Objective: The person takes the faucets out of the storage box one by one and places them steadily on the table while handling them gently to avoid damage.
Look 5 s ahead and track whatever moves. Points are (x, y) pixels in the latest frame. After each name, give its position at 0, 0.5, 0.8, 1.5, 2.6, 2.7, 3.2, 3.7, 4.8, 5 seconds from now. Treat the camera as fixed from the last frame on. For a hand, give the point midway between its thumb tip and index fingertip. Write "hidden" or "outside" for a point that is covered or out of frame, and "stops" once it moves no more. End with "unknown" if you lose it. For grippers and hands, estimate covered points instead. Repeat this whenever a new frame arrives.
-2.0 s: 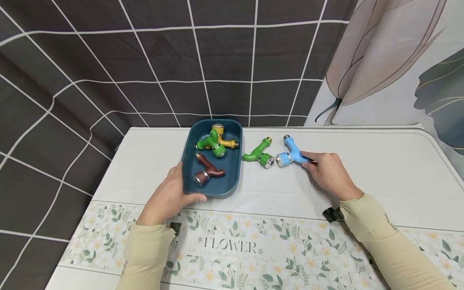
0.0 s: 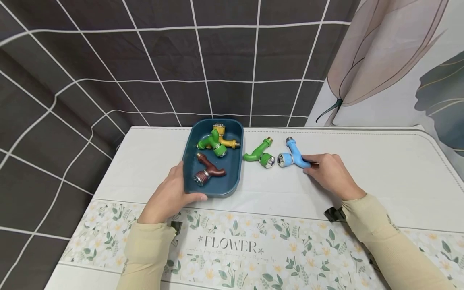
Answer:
right hand: (307, 162) (308, 157) (304, 156) (295, 155) (275, 157) (273, 157) (265, 159) (257, 161) (234, 167) (231, 168)

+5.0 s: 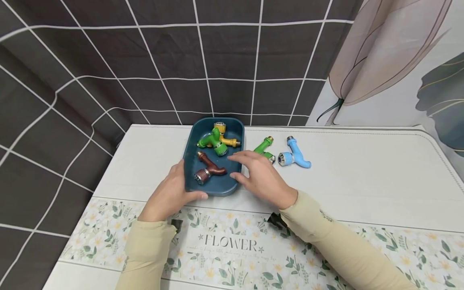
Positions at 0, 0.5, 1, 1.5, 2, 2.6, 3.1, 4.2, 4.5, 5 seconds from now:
right hand: (232, 167) (226, 169) (220, 170) (215, 171) (212, 171) (210, 175) (210, 176) (210, 177) (211, 178) (211, 173)

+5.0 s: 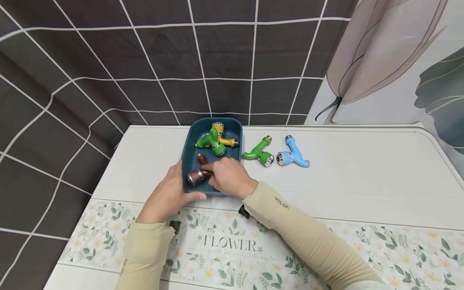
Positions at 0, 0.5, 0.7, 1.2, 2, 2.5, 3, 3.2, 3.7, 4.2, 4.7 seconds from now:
reddish-brown faucet: (204, 170) (203, 168) (203, 168) (204, 168) (205, 167) (207, 167) (210, 166) (210, 166) (212, 164) (218, 163) (223, 162)
right hand: (209, 174) (208, 171) (208, 170) (209, 170) (211, 169) (213, 169) (217, 169) (218, 169) (221, 167) (228, 167) (234, 167)

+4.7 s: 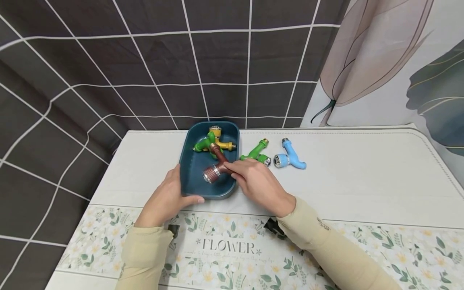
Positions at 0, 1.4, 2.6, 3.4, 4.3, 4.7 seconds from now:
reddish-brown faucet: (220, 165) (246, 167) (259, 172) (257, 179) stops
right hand: (231, 169) (255, 172) (270, 177) (269, 183) stops

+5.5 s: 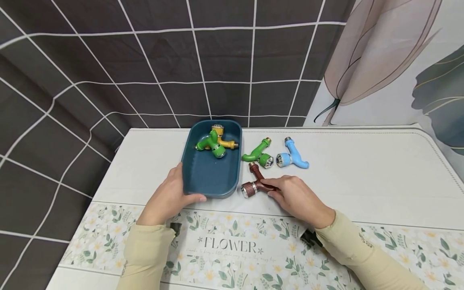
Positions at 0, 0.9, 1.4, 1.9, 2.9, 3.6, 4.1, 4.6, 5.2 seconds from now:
right hand: (268, 187) (269, 189) (270, 189) (269, 187) (268, 171) (259, 163) (250, 157) (242, 152) (234, 146)

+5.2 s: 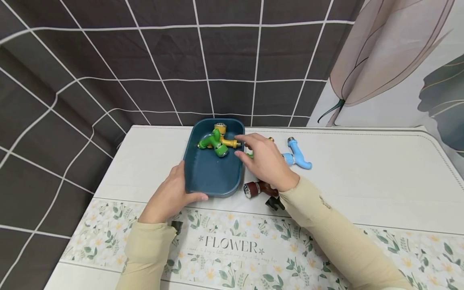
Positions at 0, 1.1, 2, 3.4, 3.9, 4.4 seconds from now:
right hand: (238, 145) (225, 141) (219, 130) (217, 136) (219, 138) (221, 142)

